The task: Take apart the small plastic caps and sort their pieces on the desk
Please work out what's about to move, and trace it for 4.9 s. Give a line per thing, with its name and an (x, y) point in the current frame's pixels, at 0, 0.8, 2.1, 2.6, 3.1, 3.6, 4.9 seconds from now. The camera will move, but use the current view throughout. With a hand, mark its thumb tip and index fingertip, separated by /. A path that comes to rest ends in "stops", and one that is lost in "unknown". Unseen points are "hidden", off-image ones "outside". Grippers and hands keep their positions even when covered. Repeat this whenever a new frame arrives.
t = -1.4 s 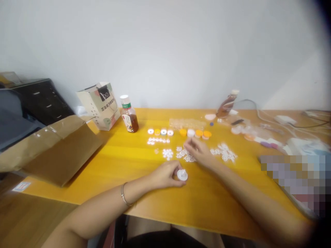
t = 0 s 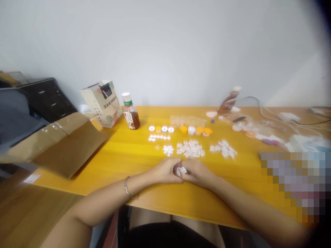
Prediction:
stack of small white plastic gears: (183, 169) (187, 151) (180, 156) (180, 159) (181, 160) (181, 155) hidden
left hand: (181, 179)/(178, 171) (188, 187)/(179, 171) (181, 161)/(181, 154) (179, 160)/(182, 156) (180, 161)/(182, 158) (179, 158)/(181, 152) (174, 154)/(176, 147)
right hand: (181, 170)/(182, 173) (185, 153)/(182, 147) (182, 156)/(181, 158) (181, 157)/(179, 156) (181, 159)/(180, 158) (183, 153)/(183, 152) (193, 145)/(194, 149)

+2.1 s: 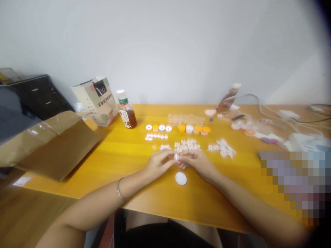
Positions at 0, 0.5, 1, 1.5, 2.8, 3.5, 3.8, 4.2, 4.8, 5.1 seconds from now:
left hand: (178, 162)/(178, 155) (176, 161)/(179, 157) (177, 162)/(179, 159) (176, 159)/(178, 152) (171, 154)/(172, 147) (175, 158)/(182, 150) (176, 157)/(176, 156) (177, 157)/(177, 163) (177, 155)/(176, 163) (177, 155)/(173, 162)
right hand: (179, 157)/(178, 158) (178, 157)/(176, 156) (178, 159)/(177, 158) (180, 153)/(180, 152) (190, 145)/(191, 149) (181, 156)/(179, 153) (183, 159)/(180, 158) (181, 158)/(181, 161) (182, 153)/(184, 158) (181, 154)/(182, 159)

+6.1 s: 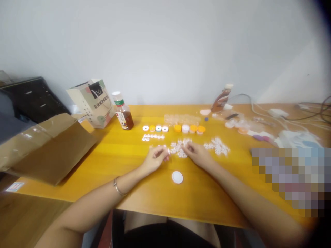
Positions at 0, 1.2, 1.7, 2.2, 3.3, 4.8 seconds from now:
white plastic cap: (177, 177) (177, 177) (178, 176) (179, 174) hidden (208, 131)
left hand: (170, 150)/(169, 156) (177, 182)/(178, 164) (176, 185)/(178, 173) (175, 183)/(176, 170) (176, 183)/(178, 172) (174, 176)/(178, 176)
right hand: (183, 146)/(191, 153) (221, 142)/(221, 143) (216, 137)/(222, 143) (179, 180)/(184, 177) unknown

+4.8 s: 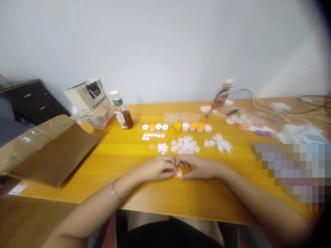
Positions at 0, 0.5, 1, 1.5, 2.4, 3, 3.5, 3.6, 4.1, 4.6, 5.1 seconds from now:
small white plastic wheel: (179, 174) (179, 176) (179, 175) (179, 174) (176, 166) (174, 161) hidden hidden hidden hidden hidden
left hand: (175, 175)/(179, 174) (175, 174)/(175, 174) (162, 151)/(162, 151) (163, 151)/(165, 151) (180, 172)/(179, 170) (173, 162)/(172, 161) (160, 148)/(158, 150) (160, 149)/(159, 151) (176, 172)/(175, 168) (173, 168)/(173, 168) (172, 170)/(173, 169)

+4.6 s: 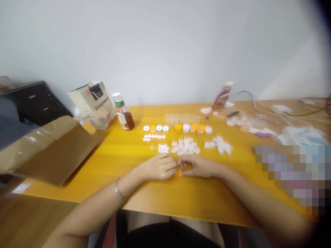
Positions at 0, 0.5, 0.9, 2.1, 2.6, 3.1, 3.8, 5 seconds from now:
orange plastic disc: (178, 171) (179, 170) (178, 171) (177, 170) (177, 170) (177, 169) (140, 130) (141, 129)
left hand: (173, 169)/(173, 169) (173, 171)/(173, 170) (176, 170)/(175, 170) (151, 146)/(151, 147) (152, 145)/(151, 147) (177, 177)/(175, 165) (142, 134)/(138, 133) (158, 143)/(161, 137)
right hand: (181, 174)/(183, 170) (181, 174)/(183, 170) (181, 174)/(183, 170) (182, 175)/(178, 170) (182, 175)/(178, 169) (182, 173)/(178, 168) (181, 161)/(179, 159) (225, 124)/(232, 115)

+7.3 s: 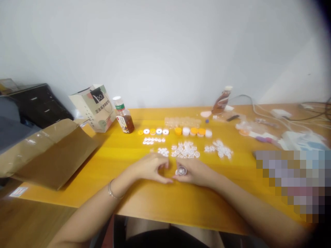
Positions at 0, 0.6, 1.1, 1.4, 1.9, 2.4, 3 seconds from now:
white cap assembly with clear cover: (181, 171) (178, 169) (177, 174) (175, 173) stops
left hand: (170, 181)/(164, 171) (177, 179)/(171, 175) (181, 182)/(172, 176) (178, 182)/(170, 175) (176, 177)/(169, 171) stops

